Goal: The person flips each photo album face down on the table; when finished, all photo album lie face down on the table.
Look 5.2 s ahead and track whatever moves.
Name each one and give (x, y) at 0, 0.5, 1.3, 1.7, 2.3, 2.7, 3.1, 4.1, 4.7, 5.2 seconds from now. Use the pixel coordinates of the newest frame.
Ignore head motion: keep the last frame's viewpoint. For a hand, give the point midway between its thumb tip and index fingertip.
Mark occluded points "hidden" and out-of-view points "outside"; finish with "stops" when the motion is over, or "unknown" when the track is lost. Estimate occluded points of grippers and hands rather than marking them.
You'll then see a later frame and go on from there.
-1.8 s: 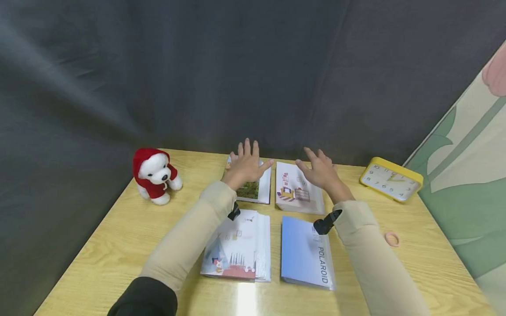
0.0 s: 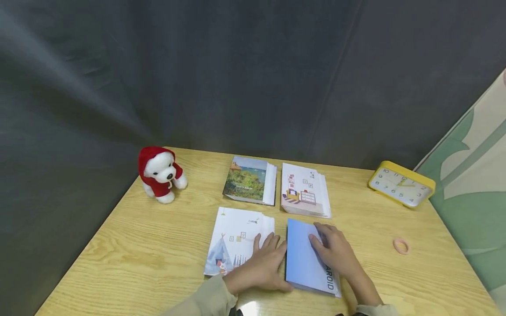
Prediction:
blue Polaroid photo album: (311, 256) (306, 249) (301, 242) (309, 243) (316, 244) (317, 247) (320, 252) (318, 258) stops
left hand: (297, 263) (301, 251) (307, 244) (313, 245) (310, 258) (309, 259) (312, 266) (292, 250) (225, 256) (232, 252)
right hand: (318, 229) (315, 217) (317, 213) (321, 207) (328, 213) (334, 216) (345, 225) (324, 225) (264, 218) (266, 219)

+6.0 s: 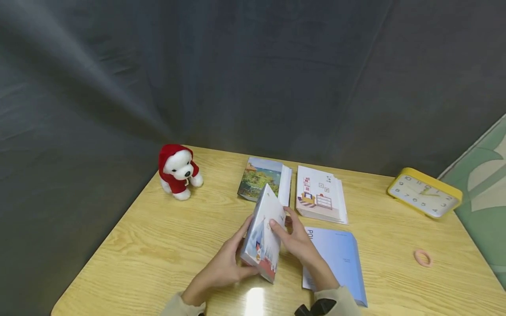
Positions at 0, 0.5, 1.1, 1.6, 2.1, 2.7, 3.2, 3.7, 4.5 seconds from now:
white and blue photo album with tent drawing: (263, 233) (269, 233) (269, 233) (274, 236) (274, 240) (268, 249) (261, 250) stops
left hand: (262, 242) (277, 253) (276, 258) (270, 253) (260, 255) (253, 261) (275, 215) (313, 202) (310, 197)
right hand: (282, 213) (285, 213) (287, 199) (294, 204) (300, 212) (294, 228) (306, 207) (332, 177) (331, 175)

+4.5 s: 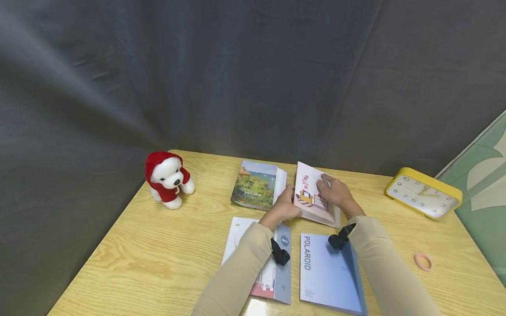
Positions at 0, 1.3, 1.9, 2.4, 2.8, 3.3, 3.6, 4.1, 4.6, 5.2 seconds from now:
white and pink photo album with furniture drawing: (316, 194) (313, 185) (327, 186) (331, 188) (330, 192) (326, 201) stops
green landscape painting photo album: (259, 186) (259, 186) (259, 186) (259, 186) (259, 186) (259, 186) (259, 186) (259, 186) (257, 185) (259, 175)
left hand: (306, 201) (320, 204) (324, 201) (325, 205) (325, 208) (322, 210) (284, 176) (246, 188) (249, 191) (259, 186)
right hand: (327, 178) (328, 171) (345, 166) (347, 170) (355, 178) (352, 195) (323, 171) (281, 169) (275, 174) (279, 167)

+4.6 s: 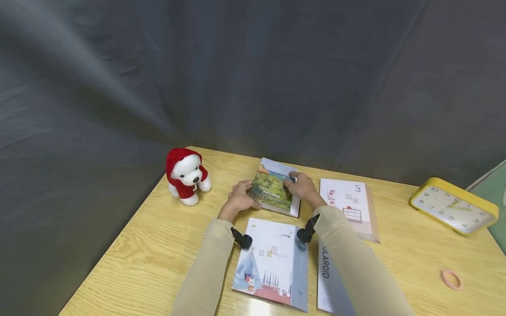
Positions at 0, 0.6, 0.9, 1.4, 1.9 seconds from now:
green landscape painting photo album: (275, 187) (278, 177) (280, 176) (282, 175) (295, 175)
left hand: (265, 192) (277, 188) (284, 193) (285, 195) (293, 195)
right hand: (293, 176) (298, 169) (300, 167) (300, 167) (310, 153)

